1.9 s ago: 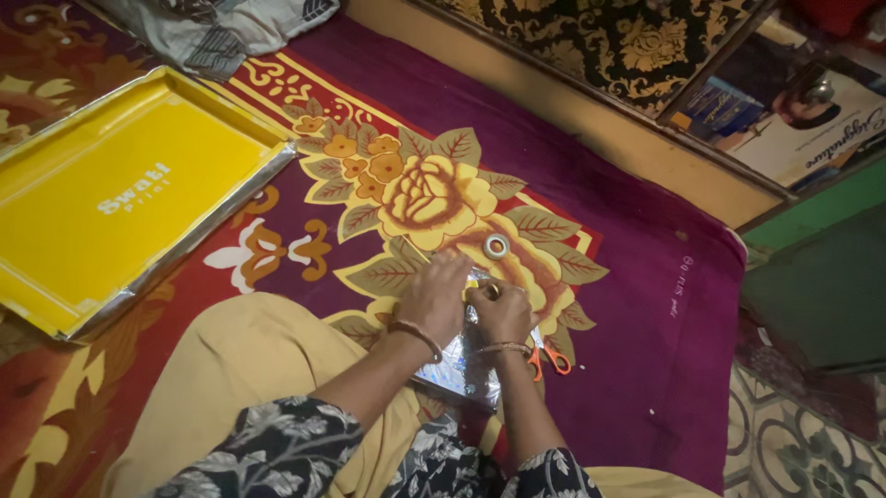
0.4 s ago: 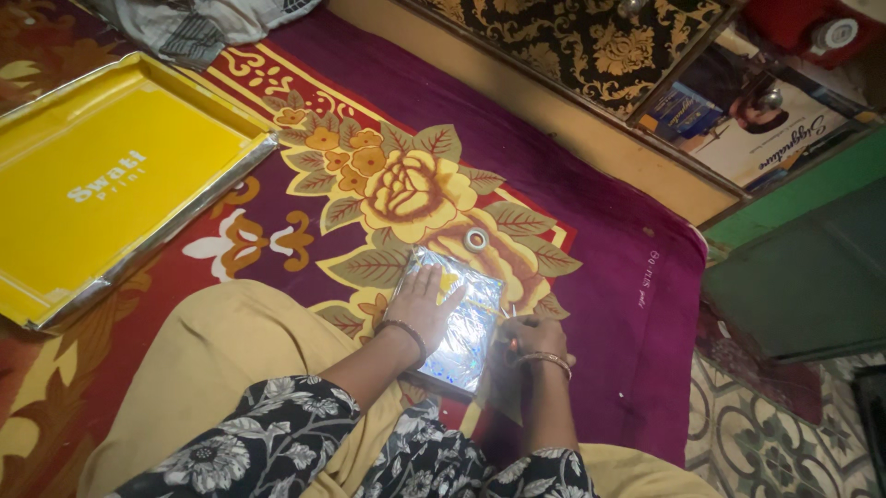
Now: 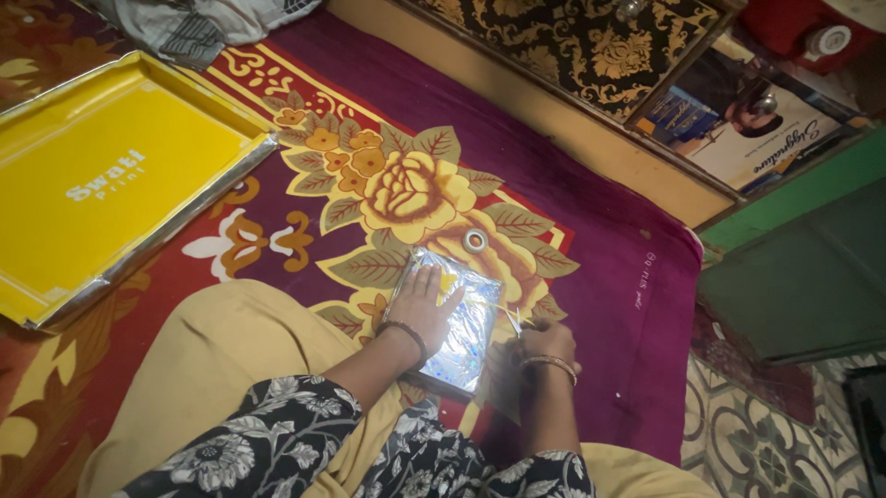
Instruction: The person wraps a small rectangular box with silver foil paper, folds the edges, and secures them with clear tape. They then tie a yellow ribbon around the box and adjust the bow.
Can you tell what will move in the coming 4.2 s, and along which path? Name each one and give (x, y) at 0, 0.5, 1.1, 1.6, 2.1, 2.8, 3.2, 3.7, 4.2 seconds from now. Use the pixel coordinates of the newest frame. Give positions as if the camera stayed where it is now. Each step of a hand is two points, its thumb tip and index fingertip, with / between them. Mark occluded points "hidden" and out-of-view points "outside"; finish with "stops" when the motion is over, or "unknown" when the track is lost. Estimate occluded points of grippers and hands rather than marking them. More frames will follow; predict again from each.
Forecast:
small roll of clear tape: (475, 239) (475, 239) (475, 239) (475, 239) (475, 239) (486, 237) (500, 233) (481, 274) (481, 280)
left hand: (442, 313)/(458, 284) (442, 317)/(466, 271) (446, 324)/(462, 288) (448, 322)/(463, 284) (439, 290)/(438, 251) (470, 247)/(484, 237) (492, 240)/(494, 233) (465, 280)/(471, 274) (476, 276)/(475, 268)
right hand: (526, 331)/(527, 320) (551, 316)/(568, 304) (487, 260)/(495, 243) (484, 292)/(483, 281) (478, 291)/(479, 281) (486, 288)/(488, 273) (487, 285)/(498, 271) (496, 286)/(496, 271) (482, 287)/(483, 274)

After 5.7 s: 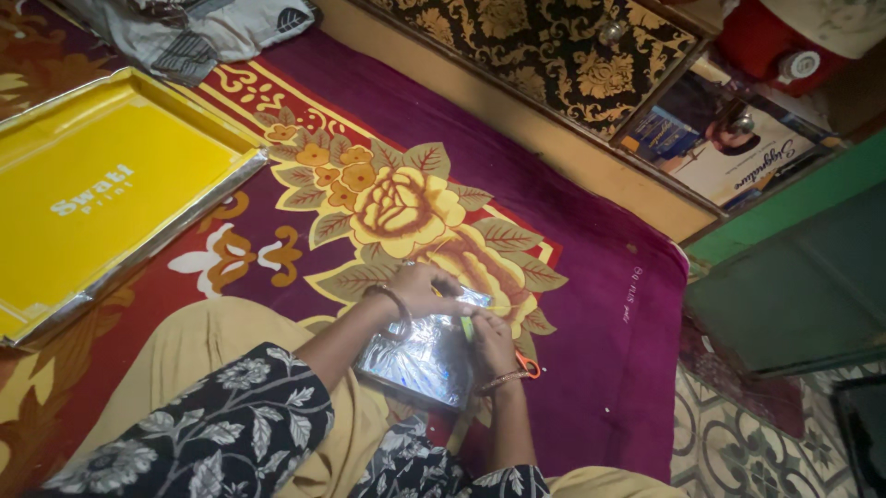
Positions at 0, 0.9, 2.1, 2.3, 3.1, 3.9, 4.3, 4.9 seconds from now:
orange-handled scissors: (525, 364) (525, 364) (525, 364) (525, 364) (525, 364) (545, 349) (555, 341) (543, 313)
small roll of clear tape: (468, 326) (467, 315) (465, 301) (473, 310) (474, 299) (471, 305) (484, 306) (471, 297)
silver foil-wrapped box: (422, 346) (421, 340) (429, 340) (432, 342) (442, 345) (443, 350) (452, 346) (438, 341)
left hand: (463, 313)/(453, 296) (442, 293)/(443, 294) (455, 281)/(455, 289) (455, 276)/(459, 280) (461, 275)/(456, 278) (464, 285)/(461, 289) (472, 279)/(471, 285) (464, 285)/(464, 286)
right hand: (473, 313)/(462, 308) (490, 321)/(477, 318) (518, 326)/(545, 312) (501, 298)/(528, 271) (509, 348)/(522, 328) (509, 343)/(525, 321) (508, 348)/(525, 326) (532, 311)/(535, 305)

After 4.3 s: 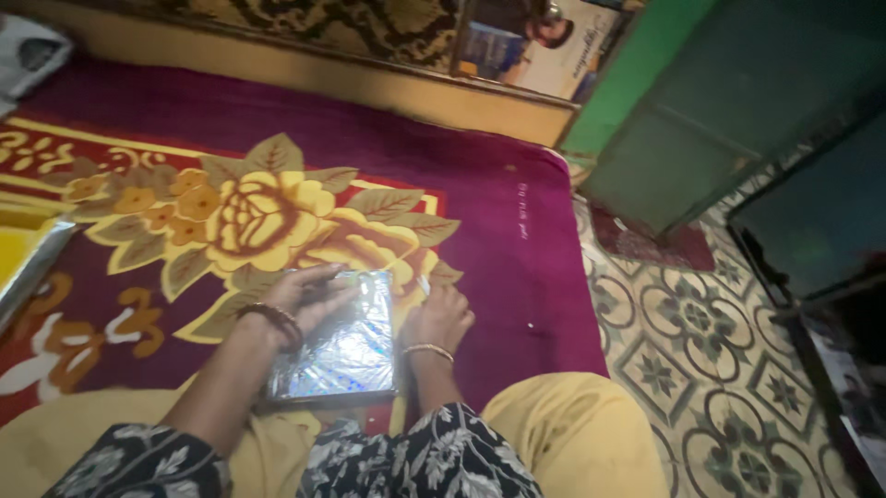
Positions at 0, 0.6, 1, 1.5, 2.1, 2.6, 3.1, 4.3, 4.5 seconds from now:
orange-handled scissors: (426, 293) (395, 274) (332, 297) (327, 283) (369, 280) (377, 273) (317, 288) (360, 275) (354, 279)
small roll of clear tape: (360, 286) (343, 283) (343, 274) (336, 262) (367, 272) (395, 260) (357, 268) (370, 261) (371, 270)
silver foil-wrapped box: (338, 339) (320, 341) (317, 345) (317, 345) (317, 345) (318, 344) (311, 346) stops
left hand: (334, 266)/(343, 271) (329, 275)/(335, 275) (315, 268)/(322, 268) (308, 261)/(311, 263) (341, 283)/(344, 284) (314, 282)/(317, 283) (341, 269)/(344, 263) (357, 330)/(373, 280) (348, 340)/(370, 282)
right hand: (408, 315)/(417, 287) (416, 271)/(418, 263) (385, 276)/(359, 253) (363, 296)/(354, 270) (373, 273)/(378, 262) (401, 259)/(404, 246) (365, 270)/(365, 248) (383, 267)/(386, 275) (373, 278)/(385, 275)

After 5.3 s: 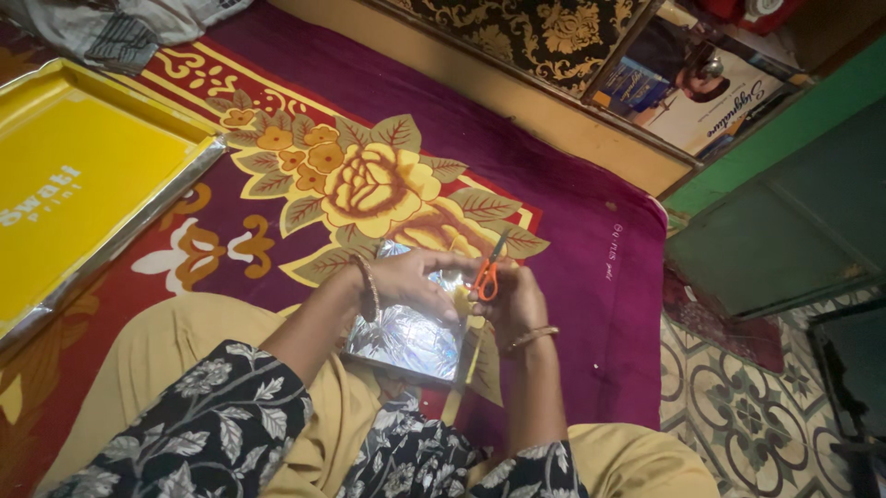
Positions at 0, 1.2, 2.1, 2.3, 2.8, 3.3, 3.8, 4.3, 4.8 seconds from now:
orange-handled scissors: (490, 270) (437, 283) (446, 289) (449, 296) (498, 271) (543, 312) stops
small roll of clear tape: (475, 267) (429, 228) (434, 236) (430, 233) (427, 237) (438, 257) (447, 268) (474, 262) (501, 253)
left hand: (452, 320)/(477, 268) (415, 290)/(472, 232) (417, 294)/(469, 238) (414, 287)/(466, 236) (413, 288)/(456, 233) (421, 304)/(463, 252) (428, 309)/(472, 260) (435, 294)/(465, 240) (440, 296)/(463, 258)
right hand: (508, 267)/(487, 264) (466, 317)/(440, 314) (452, 326)/(440, 309) (457, 333)/(450, 303) (497, 283)/(509, 268) (506, 312)/(513, 307) (482, 278)/(479, 233) (476, 281)/(476, 254) (503, 258)/(512, 255)

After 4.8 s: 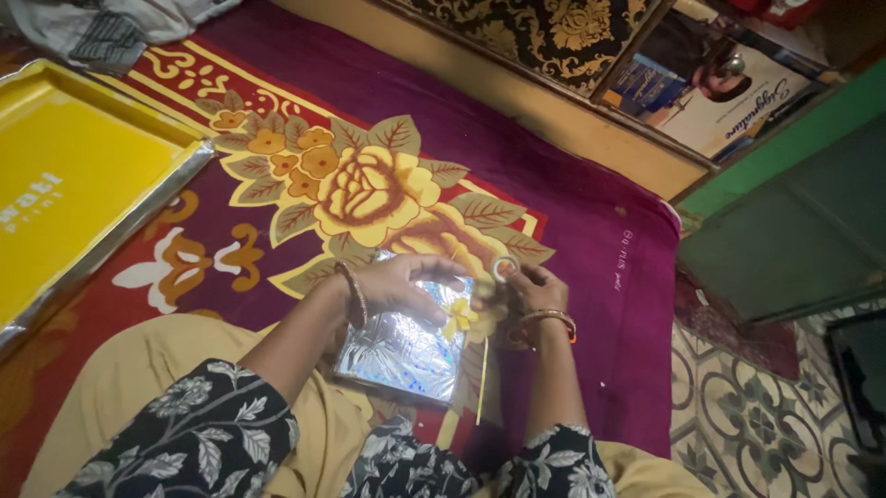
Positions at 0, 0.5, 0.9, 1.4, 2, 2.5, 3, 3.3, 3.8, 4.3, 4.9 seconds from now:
small roll of clear tape: (505, 268) (519, 277) stops
piece of clear tape: hidden hidden hidden (447, 282) (464, 287) (463, 286) (472, 288) (484, 279) (492, 268) (537, 246) (508, 246)
left hand: (439, 317)/(465, 274) (442, 310)/(462, 267) (440, 302)/(455, 258) (450, 302)/(459, 241) (458, 305)/(457, 250) (459, 303)/(458, 254) (460, 290)/(460, 273) (467, 305)/(477, 297) (468, 308)/(470, 272) (471, 299)/(464, 297) (502, 255)/(511, 225)
right hand: (508, 270)/(517, 266) (525, 276)/(537, 275) (536, 272)/(550, 266) (458, 285)/(451, 286) (470, 276)/(462, 279) (473, 285)/(472, 278) (488, 275)/(491, 255) (500, 264)/(498, 252) (498, 261)/(505, 246) (538, 248)/(544, 237) (513, 255)/(520, 241)

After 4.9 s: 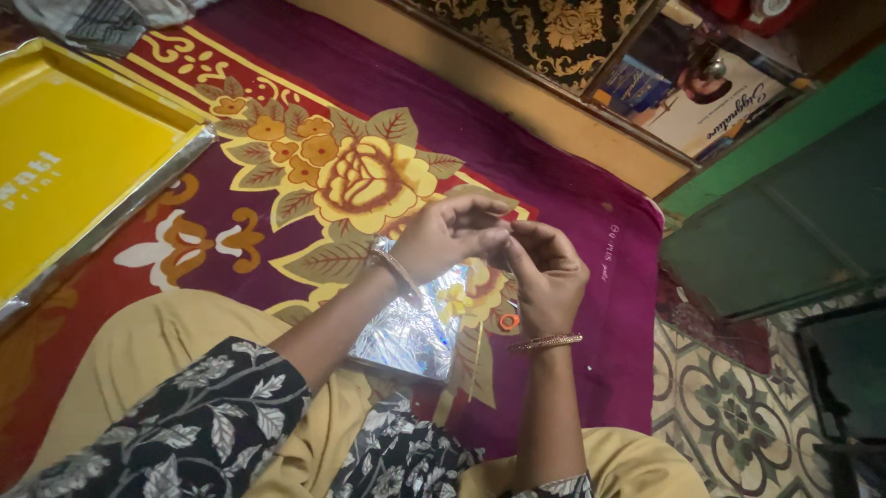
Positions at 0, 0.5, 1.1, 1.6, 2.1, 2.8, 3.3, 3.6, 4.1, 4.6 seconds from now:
orange-handled scissors: (514, 318) (514, 318) (514, 318) (514, 318) (514, 318) (548, 320) (550, 316) (535, 317) (523, 301) (489, 310)
piece of clear tape: (507, 228) (489, 253) (487, 268) (480, 257) (488, 269) (478, 259) (483, 262) (481, 271) (471, 267) (468, 264)
left hand: (501, 235)/(509, 208) (482, 267)/(484, 243) (477, 277)/(487, 264) (474, 264)/(481, 249) (485, 275)/(488, 258) (475, 266)/(478, 249) (475, 276)/(478, 252) (475, 289)/(478, 258) (464, 283)/(473, 255) (463, 279)/(475, 253)
right hand: (511, 237)/(518, 224) (495, 245)/(502, 232) (504, 258)/(497, 251) (494, 293)/(524, 260) (494, 304)/(524, 274) (518, 312)/(552, 302) (507, 316)/(546, 306) (503, 323)/(537, 311) (514, 305)/(516, 298) (494, 314)/(486, 315)

